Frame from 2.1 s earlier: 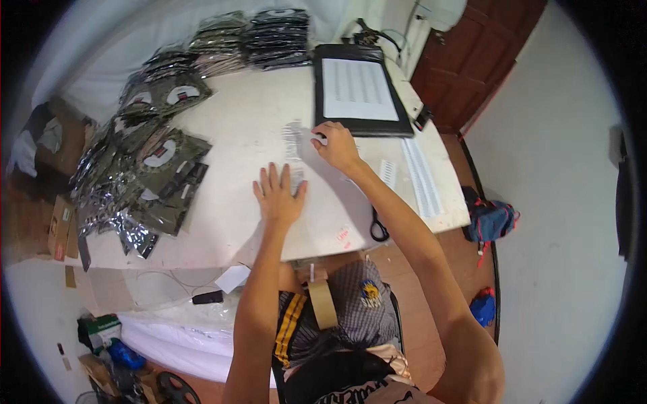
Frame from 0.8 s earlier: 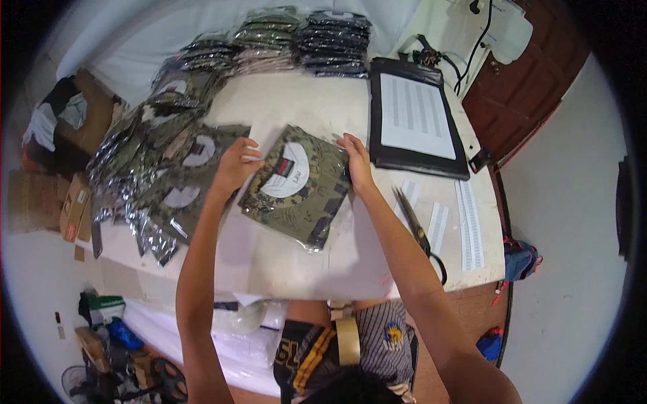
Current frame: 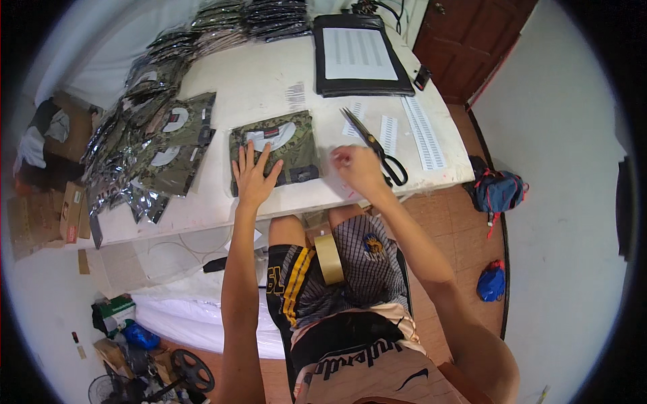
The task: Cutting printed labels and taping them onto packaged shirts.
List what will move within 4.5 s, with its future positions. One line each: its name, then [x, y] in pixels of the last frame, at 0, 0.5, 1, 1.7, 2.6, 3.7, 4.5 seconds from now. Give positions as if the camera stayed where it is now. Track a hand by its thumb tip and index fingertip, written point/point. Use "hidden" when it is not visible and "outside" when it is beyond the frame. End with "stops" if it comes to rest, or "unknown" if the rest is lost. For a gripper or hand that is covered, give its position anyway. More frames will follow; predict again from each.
large black scissors: [373, 144] [373, 148] [400, 141] [401, 153] [430, 185] [411, 182] [373, 240]
short strip of printed labels: [354, 119] [354, 119] [350, 118] [351, 125] [356, 218] [321, 231] [316, 202]
left hand: [280, 164]/[268, 145] [329, 132]/[328, 123] [356, 125]/[339, 113] [346, 135]/[336, 130] [347, 217]/[361, 211] [339, 226]/[335, 214] [346, 200]/[338, 187]
right hand: [336, 163]/[336, 154] [379, 177]/[384, 166] [398, 183]/[401, 171] [399, 195]/[400, 182] [414, 225]/[420, 225] [382, 228]/[396, 225] [373, 314]/[369, 286]

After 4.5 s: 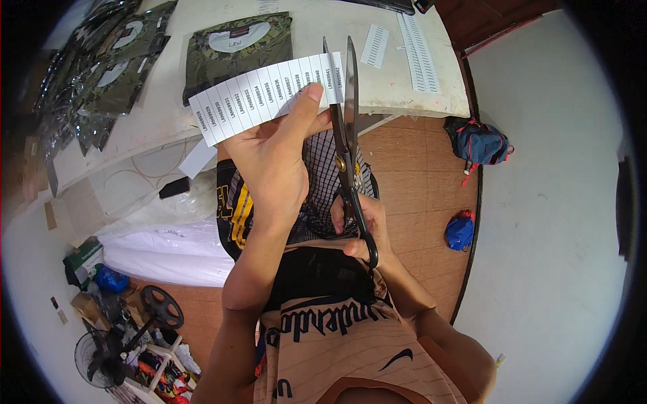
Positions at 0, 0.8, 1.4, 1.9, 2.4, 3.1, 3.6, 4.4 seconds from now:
large black scissors: [345, 157] [345, 153] [342, 154] [343, 152] [345, 144] [348, 128] [369, 112] [395, 99]
short strip of printed labels: [267, 95] [269, 95] [269, 96] [274, 94] [283, 82] [309, 67] [300, 39] [375, 29]
left hand: [310, 95]/[300, 76] [315, 98]/[306, 78] [319, 100]/[309, 80] [319, 97]/[310, 80] [326, 86]/[317, 70] [336, 74]/[331, 67] [327, 45]/[323, 43] [276, 137]/[270, 132]
right hand: [339, 255]/[335, 216] [329, 246]/[343, 223] [323, 240]/[341, 225] [323, 233]/[342, 225] [325, 218]/[346, 217] [334, 177]/[347, 187] [355, 149]/[364, 166] [379, 131]/[392, 150]

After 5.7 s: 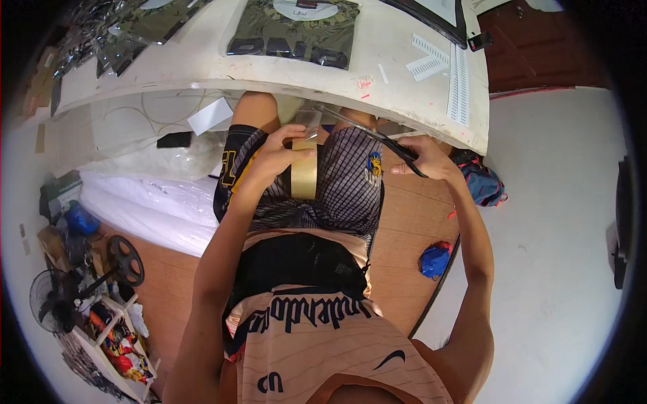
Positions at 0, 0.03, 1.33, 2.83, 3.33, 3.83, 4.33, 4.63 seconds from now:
large black scissors: [376, 135] [376, 135] [371, 124] [376, 161] [408, 161] [407, 143] [398, 139] [401, 131]
roll of clear packing tape: [304, 170] [304, 171] [305, 167] [338, 162] stops
piece of clear tape: hidden hidden hidden [305, 134] [325, 151] [327, 145] [342, 109] [344, 104]
left hand: [312, 152]/[305, 129] [312, 153]/[306, 130] [315, 153]/[309, 127] [306, 150]/[307, 143] [321, 160]/[322, 153] [328, 161]/[326, 156] [345, 104]/[339, 108] [345, 100]/[340, 103]
right hand: [390, 172]/[405, 158] [390, 172]/[403, 158] [390, 157]/[403, 143] [395, 202]/[412, 189] [400, 204]/[414, 201] [391, 191]/[404, 190] [380, 183]/[393, 184] [374, 173]/[386, 176]

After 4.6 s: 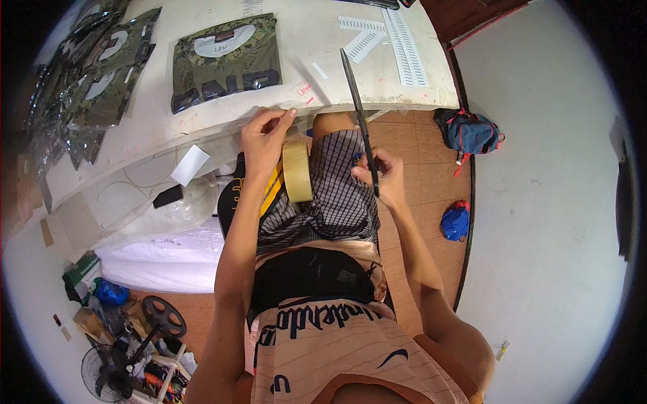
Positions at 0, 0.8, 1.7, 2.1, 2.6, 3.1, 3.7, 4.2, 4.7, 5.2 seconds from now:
large black scissors: [361, 121] [331, 157] [336, 153] [334, 155] [331, 152] [331, 151] [348, 155] [334, 153] [334, 159] [348, 148]
roll of clear packing tape: [296, 172] [302, 183] [307, 188] [309, 188] [307, 187] [292, 174] [299, 186] stops
left hand: [294, 114]/[291, 118] [304, 180]/[298, 176] [297, 106]/[296, 110] [297, 107]/[295, 113] [289, 110]/[288, 129] [296, 185]/[290, 181] [303, 209]/[293, 196] [303, 208]/[298, 194] [304, 195]/[297, 192] [257, 152]/[249, 144]
right hand: [348, 172]/[362, 170] [299, 210]/[313, 194] [300, 203]/[319, 195] [302, 201]/[321, 193] [302, 199]/[316, 188] [308, 195]/[317, 185] [318, 197]/[329, 189] [329, 192]/[345, 198] [335, 201]/[346, 201] [346, 189]/[356, 189]

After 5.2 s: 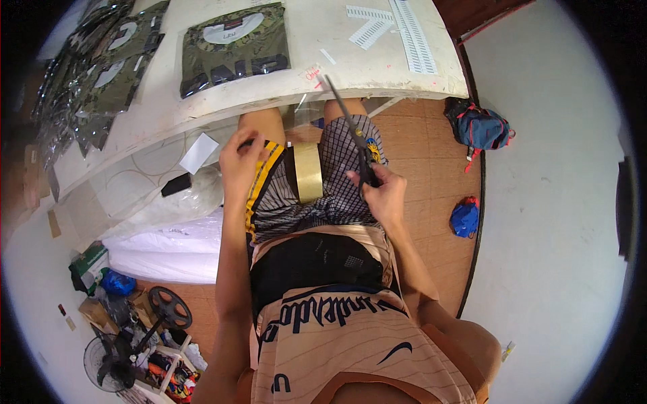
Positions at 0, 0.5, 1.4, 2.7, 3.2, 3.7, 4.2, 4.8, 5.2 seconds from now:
large black scissors: [356, 134] [377, 73] [373, 77] [370, 80] [369, 78] [369, 94] [372, 128] [360, 132] [358, 129]
left hand: [265, 138]/[257, 131] [252, 114]/[255, 109] [264, 116]/[256, 110] [269, 117]/[270, 106] [271, 105]/[273, 104] [268, 120]/[259, 113] [265, 113]/[261, 107] [264, 103]/[265, 105] [253, 120]/[252, 118]
right hand: [354, 175]/[365, 176] [376, 109]/[384, 106] [373, 111]/[382, 106] [372, 116]/[380, 111] [370, 113]/[379, 109] [373, 132]/[385, 124] [387, 166]/[398, 147] [377, 168]/[386, 150] [379, 168]/[387, 147]

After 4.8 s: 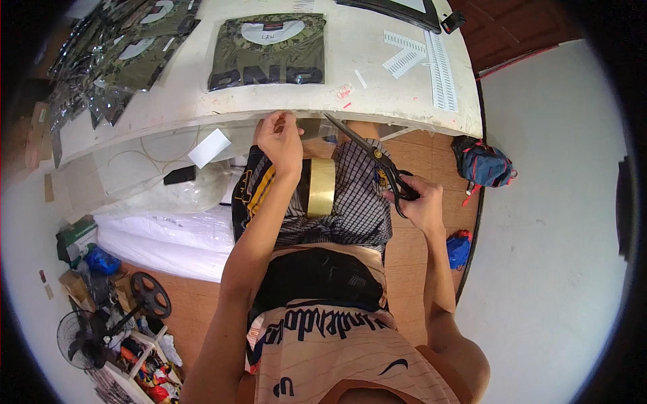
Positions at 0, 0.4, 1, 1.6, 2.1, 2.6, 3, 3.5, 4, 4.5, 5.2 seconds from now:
large black scissors: [378, 157] [377, 154] [364, 145] [352, 141] [351, 138] [364, 154] [406, 153] [407, 147] [410, 146] [407, 142] [415, 178]
piece of clear tape: hidden hidden hidden hidden hidden hidden [303, 125] [306, 133] [241, 130] [250, 127] hidden
left hand: [289, 112]/[289, 113] [276, 126]/[275, 124] [291, 126]/[293, 119] [295, 127]/[300, 122] [291, 125]/[300, 117] [294, 121]/[300, 122] [298, 127]/[301, 129] [303, 148]/[303, 148] [243, 135]/[239, 141] [245, 117]/[243, 118] [297, 147]/[292, 137]
right hand: [388, 194]/[399, 178] [391, 194]/[402, 175] [380, 191]/[400, 166] [369, 186]/[390, 157] [372, 180]/[388, 149] [382, 198]/[401, 170] [407, 204]/[430, 182] [404, 194]/[427, 179] [406, 188]/[427, 182] [405, 187]/[426, 181] [424, 210]/[430, 201]

